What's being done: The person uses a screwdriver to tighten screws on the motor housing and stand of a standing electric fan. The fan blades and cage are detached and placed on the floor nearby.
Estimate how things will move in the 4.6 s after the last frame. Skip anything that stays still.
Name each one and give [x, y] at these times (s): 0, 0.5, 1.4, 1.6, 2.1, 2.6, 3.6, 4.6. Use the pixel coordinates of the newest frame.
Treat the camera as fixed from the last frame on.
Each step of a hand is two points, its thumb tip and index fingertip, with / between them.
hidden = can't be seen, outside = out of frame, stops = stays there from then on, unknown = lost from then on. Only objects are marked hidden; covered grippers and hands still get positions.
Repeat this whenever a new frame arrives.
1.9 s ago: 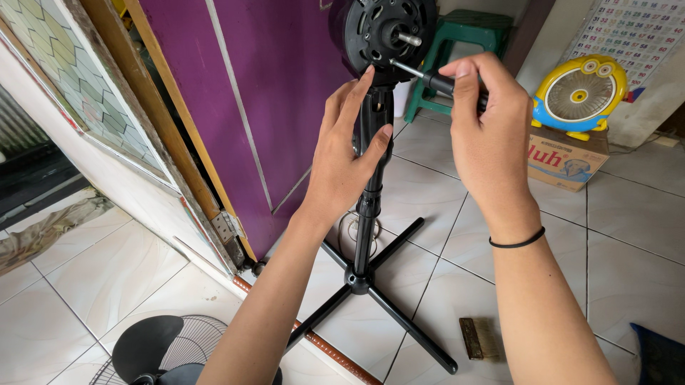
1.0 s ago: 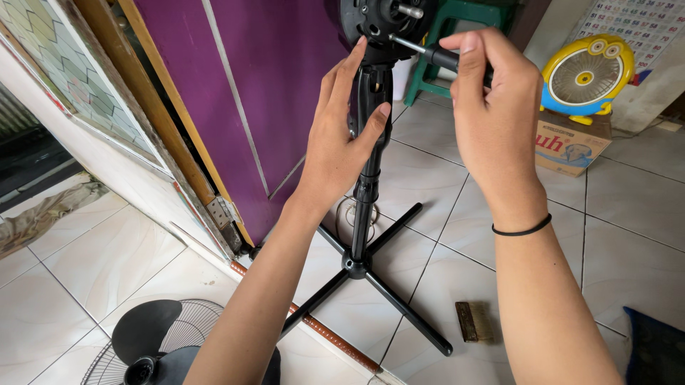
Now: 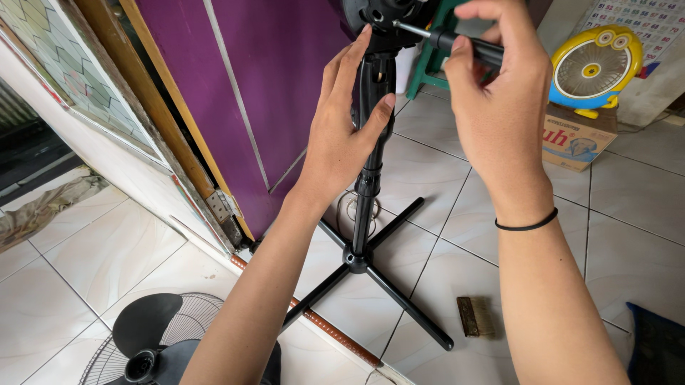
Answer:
right hand: [460, 44]/[461, 21] [456, 39]/[455, 28] [454, 39]/[460, 20] [454, 30]/[457, 23] [450, 45]/[460, 22] [452, 44]/[463, 19] [461, 36]/[471, 16] [455, 31]/[462, 16]

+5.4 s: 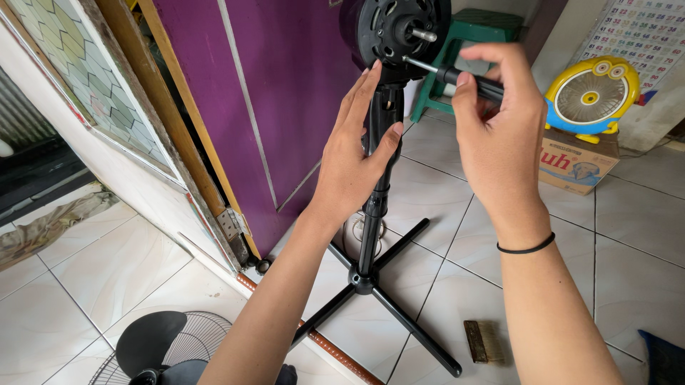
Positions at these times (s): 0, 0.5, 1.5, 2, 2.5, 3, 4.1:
right hand: [462, 76]/[465, 60] [459, 74]/[464, 51] [463, 63]/[452, 59] [471, 73]/[479, 56] [463, 82]/[468, 61] [464, 66]/[458, 63] [460, 64]/[455, 67]

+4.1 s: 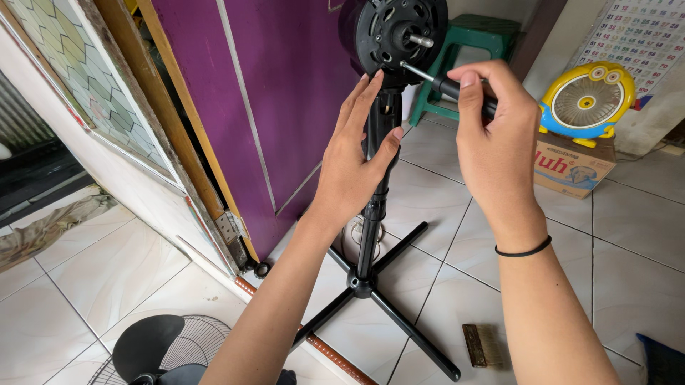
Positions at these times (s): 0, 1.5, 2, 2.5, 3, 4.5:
left hand: [404, 130]/[377, 69] [404, 129]/[377, 70] [404, 131]/[377, 71] [404, 128]/[376, 68] [404, 128]/[376, 70] [355, 131]/[367, 78]

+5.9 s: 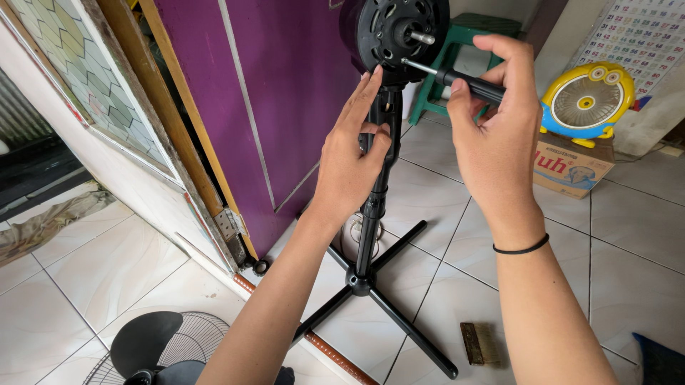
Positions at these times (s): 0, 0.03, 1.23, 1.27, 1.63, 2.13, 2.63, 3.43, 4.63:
right hand: [458, 81]/[471, 54] [459, 81]/[471, 55] [461, 69]/[457, 70] [460, 74]/[461, 66] [460, 87]/[471, 62] [456, 72]/[459, 59] [459, 74]/[456, 71] [465, 70]/[460, 69] [460, 66]/[453, 61]

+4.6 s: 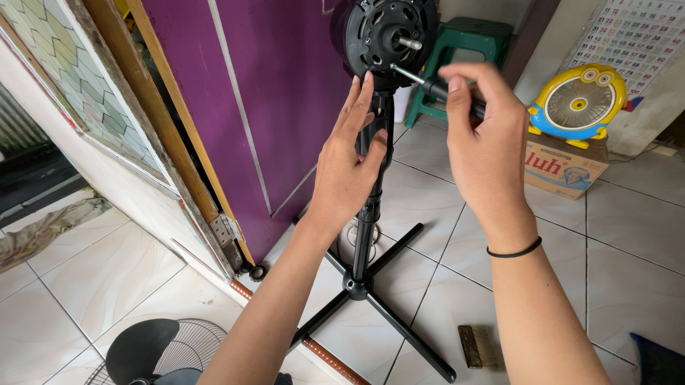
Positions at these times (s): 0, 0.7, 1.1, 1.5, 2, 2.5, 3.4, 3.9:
right hand: [449, 72]/[442, 67] [452, 79]/[451, 70] [449, 79]/[444, 80] [447, 92]/[452, 76] [445, 82]/[446, 76] [447, 84]/[457, 61] [435, 81]/[436, 60] [438, 85]/[432, 76]

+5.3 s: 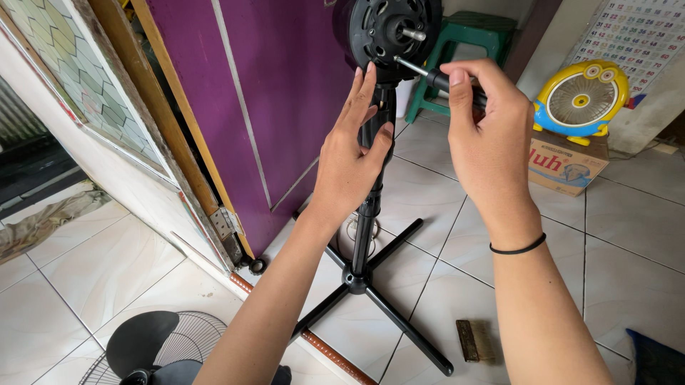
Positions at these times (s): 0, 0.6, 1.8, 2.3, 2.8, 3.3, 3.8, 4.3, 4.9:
black-handled screwdriver: [440, 81] [442, 81] [440, 74] [440, 80] [439, 78] [435, 81] [433, 68] [433, 81] [431, 87]
right hand: [449, 66]/[443, 65] [454, 76]/[444, 72] [449, 84]/[455, 59] [455, 70]/[447, 70] [447, 66]/[442, 63] [430, 93]/[429, 68] [433, 62]/[422, 56] [420, 77]/[402, 65] [402, 86]/[394, 63]

